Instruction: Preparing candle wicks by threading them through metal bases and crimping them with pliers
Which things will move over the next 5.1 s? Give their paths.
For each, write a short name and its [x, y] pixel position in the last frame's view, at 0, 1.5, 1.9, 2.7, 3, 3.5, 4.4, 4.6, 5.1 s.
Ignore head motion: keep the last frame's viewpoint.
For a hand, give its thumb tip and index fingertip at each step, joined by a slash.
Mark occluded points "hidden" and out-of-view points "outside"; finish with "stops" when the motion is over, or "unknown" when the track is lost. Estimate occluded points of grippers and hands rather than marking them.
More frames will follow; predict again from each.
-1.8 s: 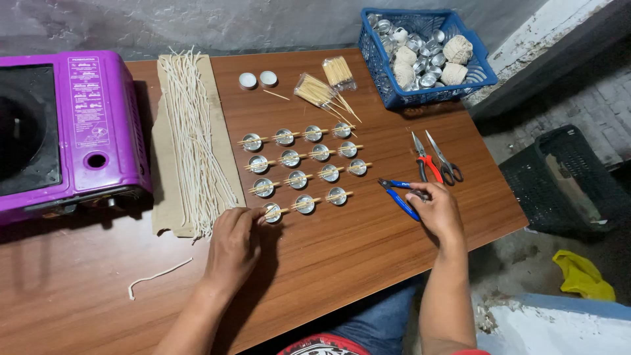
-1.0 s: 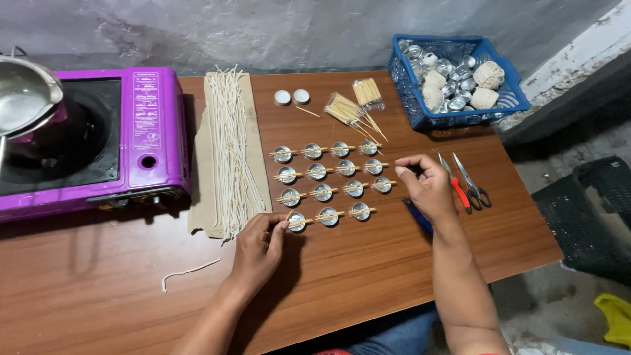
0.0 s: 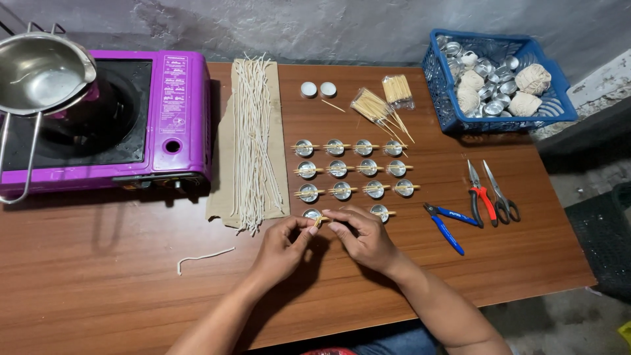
pair of wooden toothpicks: [318, 222] [318, 220] [320, 220] [323, 221] [322, 221] [321, 223] [326, 245] [328, 251] [316, 249]
left hand: [315, 227]/[317, 224] [320, 227]/[319, 222] [318, 226]/[317, 220] [316, 228]/[319, 221] [316, 227]/[319, 221] [315, 228]/[318, 224] [320, 248]/[319, 248] [318, 251]/[319, 251] [312, 251]/[308, 250]
right hand: [331, 223]/[323, 211] [328, 224]/[322, 211] [327, 227]/[324, 222] [327, 228]/[323, 228] [327, 228]/[323, 228] [324, 230]/[321, 228] [329, 242]/[324, 239] [327, 247]/[329, 242] [317, 242]/[323, 242]

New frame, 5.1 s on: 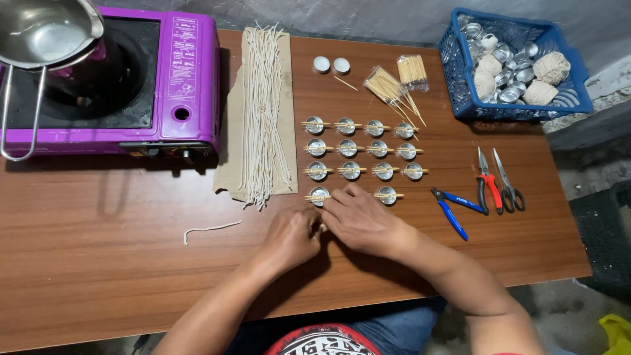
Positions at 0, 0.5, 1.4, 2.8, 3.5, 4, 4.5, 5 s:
pair of wooden toothpicks: [323, 228] [324, 210] [329, 207] [327, 216] [332, 210] [330, 211] [330, 214] [331, 219]
left hand: [319, 230]/[315, 229] [319, 215]/[322, 213] [326, 210]/[326, 207] [321, 221]/[323, 218] [328, 217]/[329, 213] [326, 216]/[328, 214] [322, 217]/[322, 215] [327, 221]/[329, 220]
right hand: [326, 220]/[333, 220] [324, 216]/[327, 213] [333, 215]/[331, 212] [333, 216]/[331, 212] [338, 211]/[336, 210] [336, 213]/[333, 211] [332, 222]/[330, 212] [332, 227]/[331, 224]

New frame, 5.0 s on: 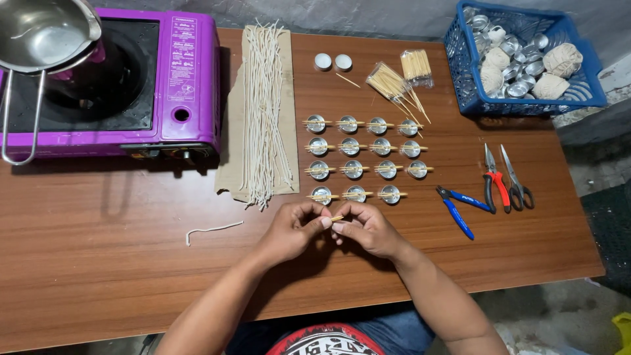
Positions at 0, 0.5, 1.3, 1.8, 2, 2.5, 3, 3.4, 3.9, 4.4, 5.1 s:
pair of wooden toothpicks: [334, 219] [333, 240] [325, 231] [328, 239] [326, 237] [326, 222] [327, 206] [328, 203] [330, 203] [331, 203] [335, 204]
left hand: [330, 220]/[332, 220] [327, 239]/[322, 241] [311, 242]/[313, 233] [313, 254]/[315, 233] [316, 253]/[315, 231] [320, 239]/[314, 224] [321, 209]/[321, 207] [321, 206]/[322, 207] [327, 207]/[329, 205] [328, 206]/[330, 204] [334, 209]/[334, 205]
right hand: [335, 227]/[334, 224] [334, 235]/[333, 229] [330, 223]/[332, 222] [329, 230]/[335, 230] [326, 228]/[334, 230] [326, 222]/[334, 225] [325, 216]/[325, 212] [326, 214]/[327, 211] [332, 215]/[331, 211] [331, 213]/[333, 206] [336, 212]/[337, 203]

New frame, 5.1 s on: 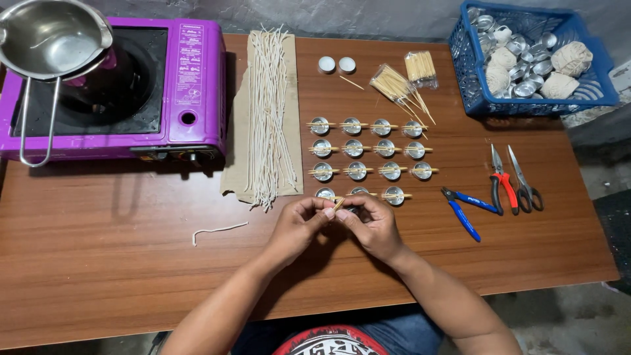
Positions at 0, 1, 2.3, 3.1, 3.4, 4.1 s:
right hand: [338, 213]/[339, 204] [334, 215]/[337, 209] [337, 218]/[338, 209] [343, 229]/[339, 227] [347, 222]/[344, 216] [333, 216]/[334, 208]

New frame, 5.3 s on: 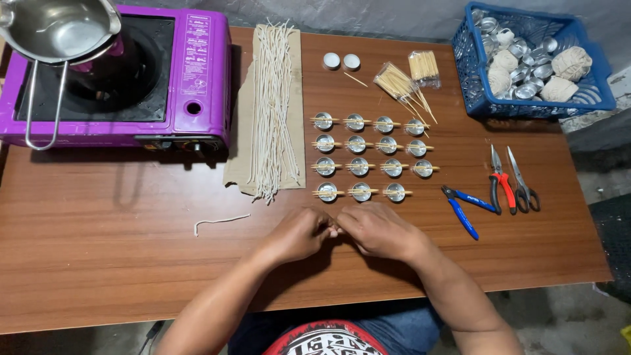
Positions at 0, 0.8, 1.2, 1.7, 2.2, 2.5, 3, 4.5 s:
blue-handled wire cutters: [461, 202] [461, 202] [461, 202] [461, 202] [461, 202] [461, 202] [461, 202] [474, 197]
pair of wooden toothpicks: [335, 226] [334, 202] [332, 198] [333, 196] [335, 197] [338, 198] stops
small coil of thin wire: hidden hidden hidden hidden [345, 214] [354, 216] [355, 213] [394, 221]
left hand: [332, 234]/[327, 236] [330, 211]/[332, 205] [328, 201]/[330, 198] [327, 198]/[331, 196] [329, 200]/[334, 197] [337, 202]/[338, 199] stops
right hand: [345, 229]/[345, 228] [339, 211]/[334, 208] [340, 211]/[336, 205] [340, 208]/[336, 204] [334, 202]/[333, 202] [338, 204]/[337, 203] [337, 206]/[336, 205] [470, 208]/[477, 187]

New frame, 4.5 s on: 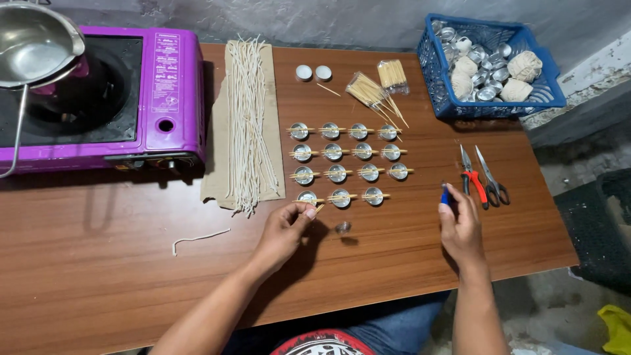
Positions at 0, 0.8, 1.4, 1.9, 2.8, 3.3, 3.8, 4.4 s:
blue-handled wire cutters: [446, 196] [333, 253] [331, 251] [332, 251] [388, 239] [434, 186] [432, 190] [438, 193]
small coil of thin wire: [343, 228] [343, 228] [343, 228] [343, 228] [343, 228] [343, 228] [343, 228] [392, 207]
right hand: [443, 207]/[449, 187] [344, 245]/[315, 245] [342, 242]/[315, 243] [340, 242]/[316, 243] [397, 239]/[379, 217] [429, 196]/[447, 180] [419, 197]/[436, 182] [389, 218]/[393, 215]

